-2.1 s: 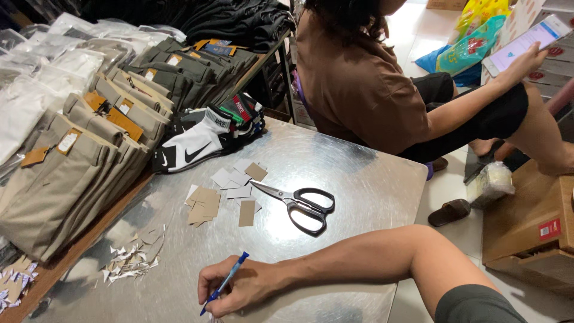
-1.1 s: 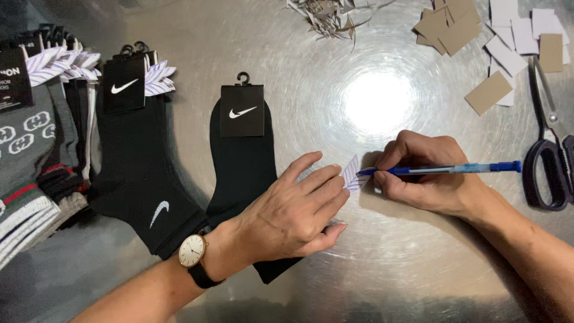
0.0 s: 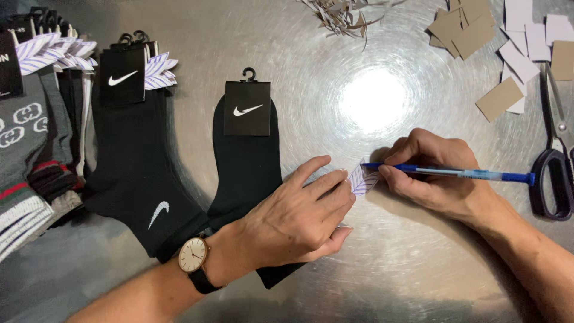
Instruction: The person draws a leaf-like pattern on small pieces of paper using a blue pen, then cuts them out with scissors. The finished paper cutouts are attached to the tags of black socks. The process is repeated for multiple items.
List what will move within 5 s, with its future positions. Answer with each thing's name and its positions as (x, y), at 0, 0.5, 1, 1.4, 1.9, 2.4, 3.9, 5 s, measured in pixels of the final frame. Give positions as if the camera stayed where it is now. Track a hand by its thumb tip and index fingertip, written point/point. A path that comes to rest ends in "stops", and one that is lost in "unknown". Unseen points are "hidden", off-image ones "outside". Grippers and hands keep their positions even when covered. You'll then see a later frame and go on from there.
blue ballpoint pen: (447, 172) (445, 180) (445, 177) (446, 177) (452, 177) (443, 178) (441, 187) (438, 189)
right hand: (386, 176)/(394, 169) (386, 188)/(395, 182) (386, 184)/(393, 175) (384, 185)/(394, 176) (386, 188)/(399, 181) (381, 187)/(391, 179) (379, 195)/(390, 187) (377, 197)/(387, 188)

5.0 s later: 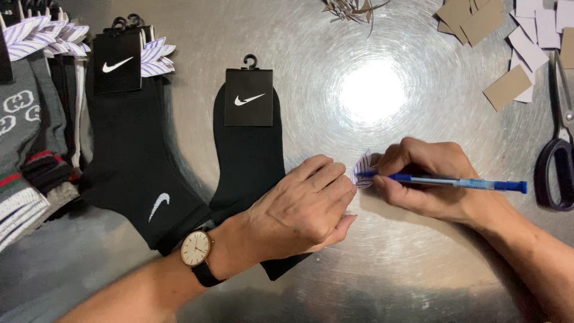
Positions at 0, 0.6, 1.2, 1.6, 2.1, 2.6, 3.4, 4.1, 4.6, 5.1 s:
blue ballpoint pen: (441, 181) (469, 163) (437, 174) (435, 170) (435, 177) (436, 172) (437, 180) (446, 174) (441, 172) (447, 171)
leaf-shaped paper cutout: (362, 171) (362, 172) (353, 167) stops
left hand: (350, 220)/(343, 199) (349, 219)/(348, 190) (344, 224)/(350, 190) (345, 222)/(348, 191) (345, 221)/(348, 190) (344, 224)/(349, 189) (347, 227)/(349, 194) stops
right hand: (379, 190)/(389, 180) (402, 173)/(408, 168) (375, 185)/(386, 179) (376, 178)/(384, 171) (375, 190)/(386, 184) (377, 175)/(385, 167) (375, 178)/(383, 169) (383, 166)/(392, 157) (380, 169)/(389, 164) (385, 174)/(395, 172)

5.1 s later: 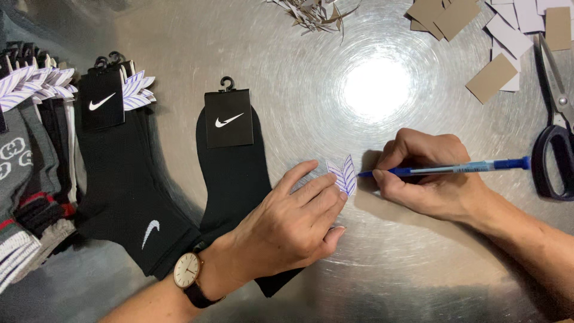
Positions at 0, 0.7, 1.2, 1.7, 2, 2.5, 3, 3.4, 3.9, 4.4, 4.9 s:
blue ballpoint pen: (443, 169) (443, 178) (441, 177) (442, 186) (450, 174) (441, 175) (441, 173) (440, 170) stops
leaf-shaped paper cutout: (343, 176) (344, 176) (342, 170) (343, 171) (348, 171) (357, 181) stops
left hand: (341, 231)/(341, 202) (341, 231)/(342, 200) (342, 232)/(343, 194) (342, 231)/(343, 195) (341, 238)/(349, 192) (340, 244)/(348, 203) (343, 245)/(347, 205) (344, 244)/(346, 207) (348, 244)/(344, 211) stops
right hand: (380, 176)/(390, 174) (378, 189)/(393, 185) (379, 182)/(389, 178) (375, 195)/(387, 188) (382, 184)/(391, 176) (377, 186)/(389, 178) (377, 180)/(387, 175) (377, 176)/(388, 170) (377, 169)/(386, 162) (375, 171)/(386, 163) (374, 174)/(382, 167)

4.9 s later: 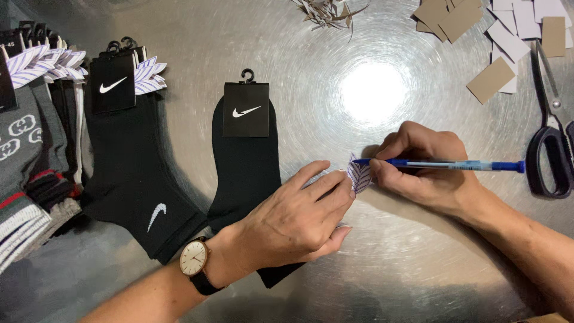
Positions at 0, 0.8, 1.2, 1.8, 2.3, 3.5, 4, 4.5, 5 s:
blue ballpoint pen: (439, 164) (430, 177) (433, 173) (427, 174) (423, 140) (412, 101) stops
leaf-shaped paper cutout: (359, 175) (357, 173) (357, 173) (355, 174) (350, 169) hidden (313, 122) (304, 127) (302, 129)
left hand: (347, 233)/(342, 202) (346, 230)/(345, 196) (343, 228)/(347, 195) (323, 225)/(329, 201) (316, 212)/(340, 181) (292, 142)/(280, 151) (285, 149)/(274, 155) (289, 151)/(278, 150) (291, 155)/(279, 148)
right hand: (374, 170)/(382, 163) (371, 188)/(380, 179) (372, 188)/(381, 181) (373, 195)/(383, 189) (408, 134)/(398, 115) (442, 222)/(429, 195) (333, 132)/(310, 124) (314, 143)/(310, 110) (308, 138)/(307, 98)

